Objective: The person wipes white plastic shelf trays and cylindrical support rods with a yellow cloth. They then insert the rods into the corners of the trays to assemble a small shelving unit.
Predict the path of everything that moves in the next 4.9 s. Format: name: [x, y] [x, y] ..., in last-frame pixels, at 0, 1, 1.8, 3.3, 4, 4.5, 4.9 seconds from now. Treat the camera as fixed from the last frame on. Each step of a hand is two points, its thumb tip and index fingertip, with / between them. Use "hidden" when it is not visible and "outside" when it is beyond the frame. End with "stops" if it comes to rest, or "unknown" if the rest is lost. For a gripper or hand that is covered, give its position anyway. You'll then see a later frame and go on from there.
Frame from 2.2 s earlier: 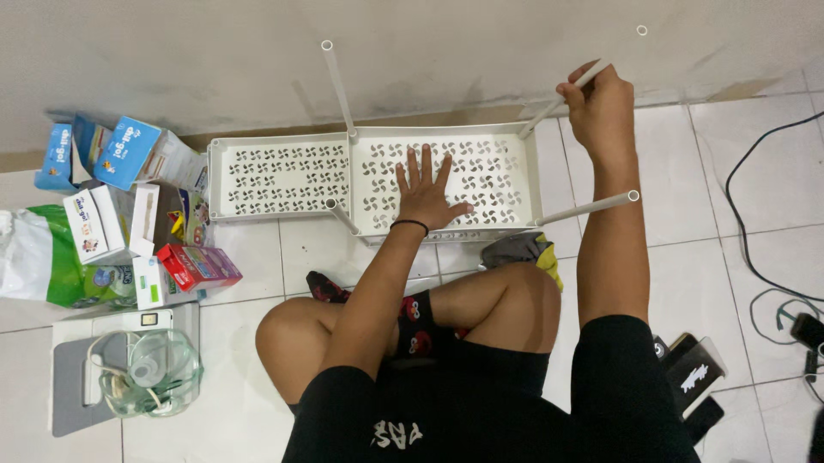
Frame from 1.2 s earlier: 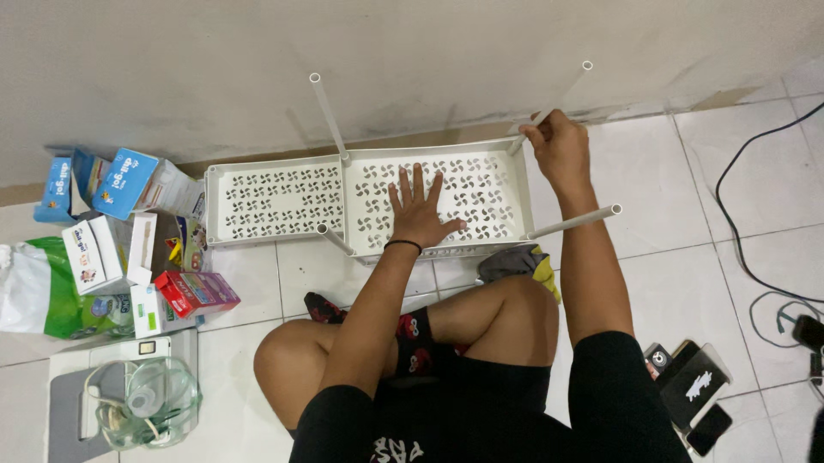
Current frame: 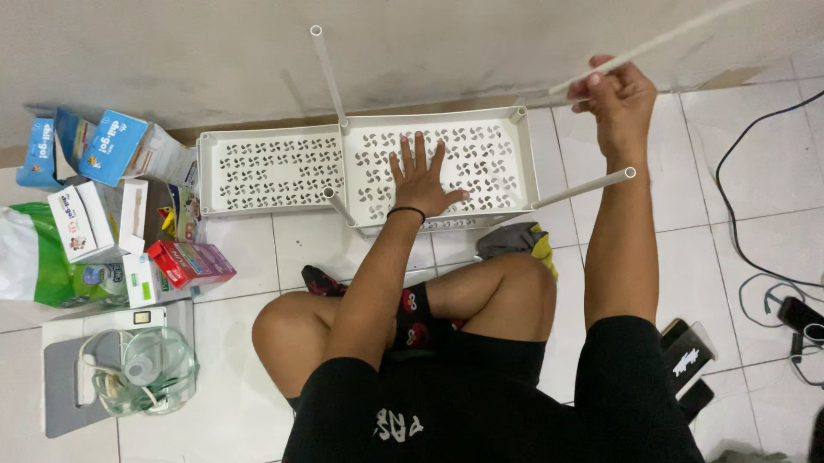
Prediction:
white support rod: [650, 45] [574, 51] [566, 81] stops
white perforated shelf tray: [270, 171] [270, 171] [270, 171] [273, 166] [221, 208] [187, 266] [249, 227]
partly assembled white shelving unit: [438, 168] [438, 168] [438, 168] [438, 168] [438, 168] [430, 170] [472, 169]
left hand: [468, 198]/[440, 144] [469, 197]/[439, 141] [448, 166]/[440, 145] [276, 218]/[267, 195] [252, 262]/[256, 249] [240, 329]/[242, 309] [255, 308]/[243, 299]
right hand: [591, 71]/[594, 56] [537, 87]/[544, 89] [555, 159]/[555, 154] [540, 235]/[554, 228] [538, 240]/[555, 231] [514, 187]/[514, 180] [558, 178]/[556, 170]

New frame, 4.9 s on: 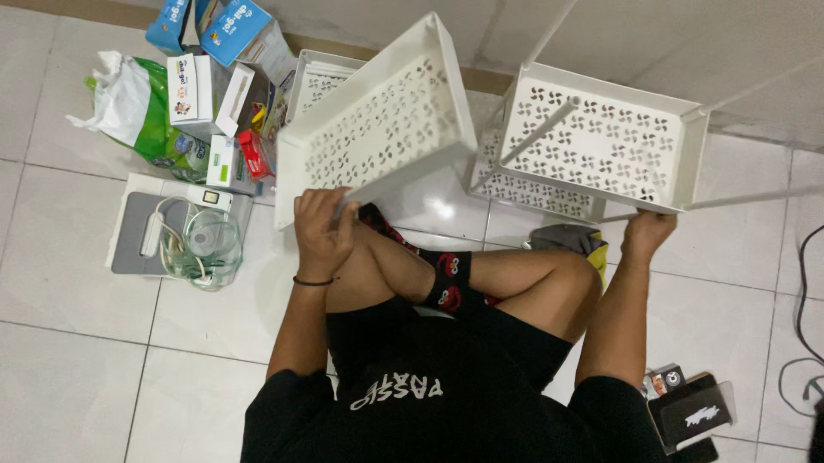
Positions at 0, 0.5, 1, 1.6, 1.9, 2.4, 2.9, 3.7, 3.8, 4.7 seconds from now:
white perforated shelf tray: [376, 129] [304, 101] [320, 106] [408, 153] [426, 193] [434, 202] [419, 201] [356, 165] [336, 152] [305, 128]
yellow and grey cloth: [572, 242] [572, 242] [592, 255] [462, 211] [455, 121] [447, 125] [441, 107] [408, 147] [412, 184] [421, 199]
left hand: [352, 205]/[347, 192] [310, 162]/[299, 142] [333, 179]/[324, 151] [406, 234]/[410, 212] [409, 235]/[407, 202] [413, 237]/[407, 188] [402, 235]/[390, 187] [362, 223]/[343, 182] [344, 218]/[325, 180] [336, 214]/[312, 174]
right hand: [654, 194]/[655, 186] [608, 211]/[638, 206] [630, 250]/[624, 256] [420, 257]/[414, 222] [412, 167]/[408, 123] [433, 158]/[424, 126] [431, 134]/[432, 88] [406, 190]/[393, 162] [406, 236]/[395, 219] [407, 235]/[397, 205]

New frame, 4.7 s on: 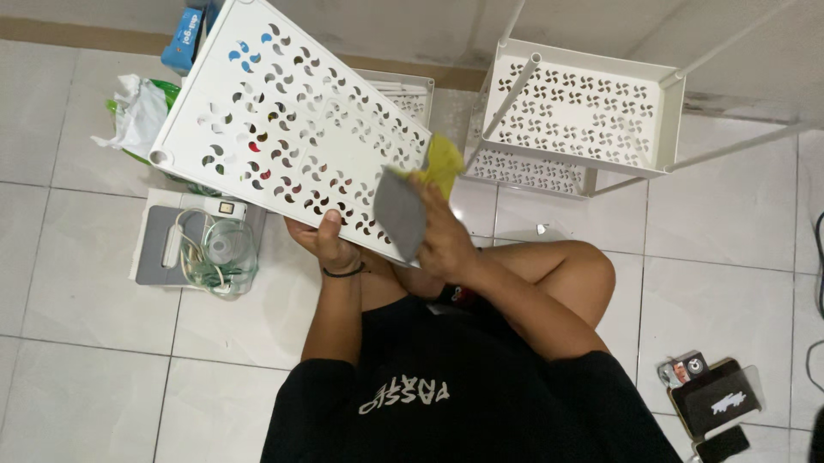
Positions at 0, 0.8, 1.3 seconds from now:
white perforated shelf tray: [296, 132] [364, 134] [352, 155]
yellow and grey cloth: [416, 195] [503, 194] [429, 239]
left hand: [331, 215]/[306, 177] [351, 193]/[321, 165] [385, 208]/[367, 173]
right hand: [405, 232]/[393, 202] [518, 179]/[494, 161] [427, 263]/[425, 238]

